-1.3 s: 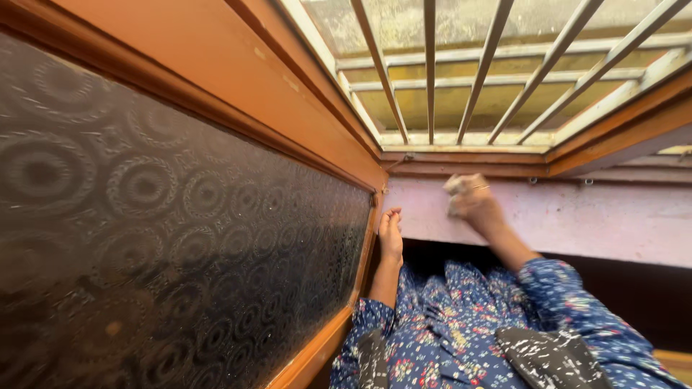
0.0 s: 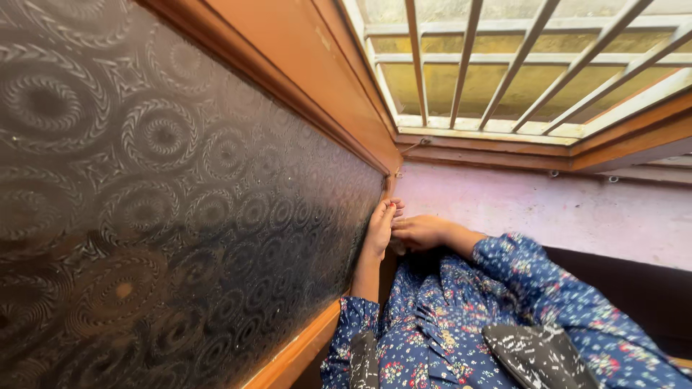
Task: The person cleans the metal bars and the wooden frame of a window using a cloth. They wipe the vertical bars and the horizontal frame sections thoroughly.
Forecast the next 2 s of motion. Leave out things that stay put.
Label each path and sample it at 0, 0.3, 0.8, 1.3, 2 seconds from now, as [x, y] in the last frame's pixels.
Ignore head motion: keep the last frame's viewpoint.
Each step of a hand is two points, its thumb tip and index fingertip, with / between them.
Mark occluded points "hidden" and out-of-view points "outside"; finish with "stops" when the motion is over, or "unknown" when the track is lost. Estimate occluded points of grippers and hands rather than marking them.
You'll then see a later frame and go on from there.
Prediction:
grey cleaning cloth: [398, 246] [445, 174] [531, 193] [628, 215] [527, 233]
left hand: [393, 205]/[401, 201] [400, 197]/[406, 194] [427, 180]/[434, 176] [453, 193]/[460, 191] [455, 202]/[464, 199]
right hand: [408, 239]/[397, 233] [455, 189]/[447, 175] [424, 230]/[419, 222] [608, 233]/[607, 209] [542, 256]/[537, 239]

